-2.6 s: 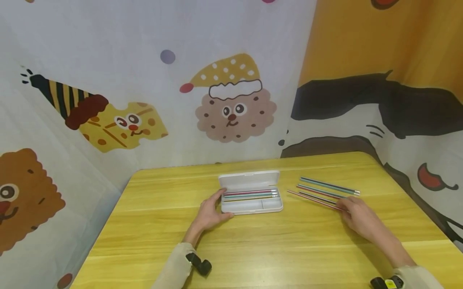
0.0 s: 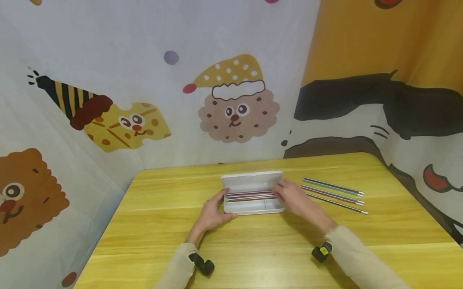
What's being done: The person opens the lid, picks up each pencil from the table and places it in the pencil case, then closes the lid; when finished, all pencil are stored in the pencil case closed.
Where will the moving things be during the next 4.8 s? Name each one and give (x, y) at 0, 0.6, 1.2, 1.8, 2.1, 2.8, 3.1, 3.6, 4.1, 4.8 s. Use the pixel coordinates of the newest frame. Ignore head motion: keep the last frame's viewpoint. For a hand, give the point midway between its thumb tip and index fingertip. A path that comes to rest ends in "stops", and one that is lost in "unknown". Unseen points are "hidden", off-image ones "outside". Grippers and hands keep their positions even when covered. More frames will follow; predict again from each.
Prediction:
black striped pencil: (336, 204) (336, 204) (336, 204) (336, 204) (336, 204) (337, 202) (337, 202) (335, 200) (330, 198) (313, 196)
right hand: (278, 196) (274, 195) (305, 193) (351, 209) (356, 211) (360, 213) (359, 212) (358, 210) (352, 206) (334, 201)

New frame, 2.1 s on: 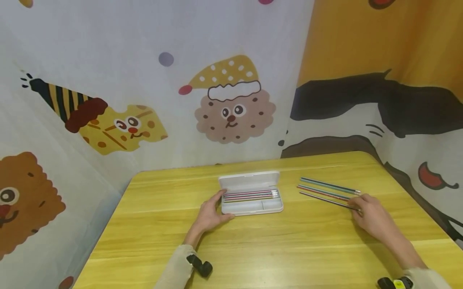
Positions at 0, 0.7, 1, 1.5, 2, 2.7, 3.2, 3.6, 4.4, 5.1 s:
black striped pencil: (332, 201) (331, 202) (332, 202) (330, 201) (325, 198) (307, 196) (289, 194) (275, 195) (261, 195) (252, 196)
right hand: (353, 210) (356, 211) (356, 211) (355, 209) (349, 205) (331, 200) (315, 197) (303, 196) (289, 194) (280, 195)

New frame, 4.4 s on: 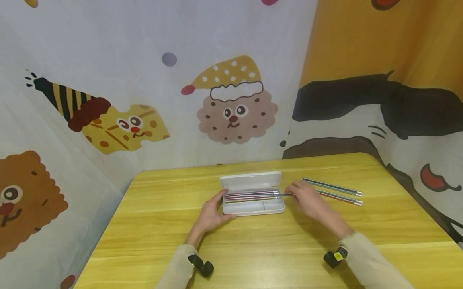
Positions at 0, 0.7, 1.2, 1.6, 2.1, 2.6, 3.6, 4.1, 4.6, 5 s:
black striped pencil: (263, 195) (254, 196) (252, 199) stops
right hand: (291, 195) (282, 195) (277, 196) (274, 196) (272, 197) (291, 193) (347, 203) stops

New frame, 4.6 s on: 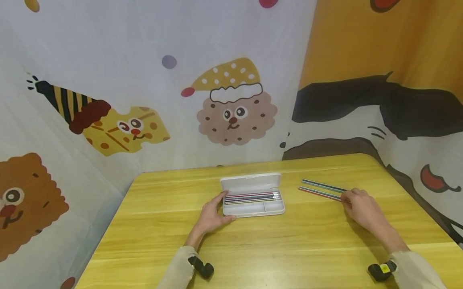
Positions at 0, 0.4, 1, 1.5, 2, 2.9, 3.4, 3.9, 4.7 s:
red striped pencil: (329, 197) (329, 197) (328, 199) (324, 198) (308, 197) (269, 195) (255, 196) (252, 199) (252, 201)
right hand: (346, 204) (346, 203) (345, 205) (340, 205) (326, 201) (296, 196) (284, 196) (274, 196) (271, 198)

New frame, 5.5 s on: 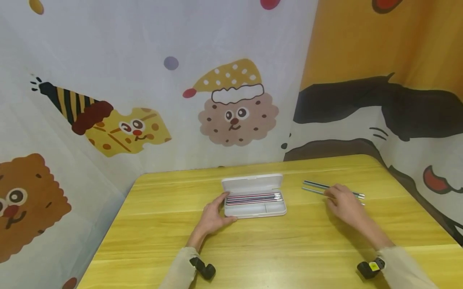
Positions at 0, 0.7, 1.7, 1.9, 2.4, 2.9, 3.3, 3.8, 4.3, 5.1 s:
teal striped pencil: (320, 193) (334, 196) (333, 197) (333, 197) (329, 199) (319, 197) (305, 196) (286, 195) (266, 195) (254, 197)
right hand: (327, 198) (351, 202) (351, 203) (351, 203) (349, 203) (339, 202) (327, 200) (309, 197) (294, 195) (281, 195)

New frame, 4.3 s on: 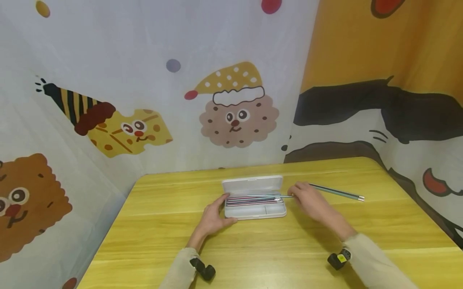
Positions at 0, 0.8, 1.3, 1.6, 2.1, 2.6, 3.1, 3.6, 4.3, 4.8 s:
teal striped pencil: (266, 196) (254, 198) stops
right hand: (294, 196) (281, 196) (275, 198) (274, 199) (277, 197) (317, 191) (351, 197) (355, 198) stops

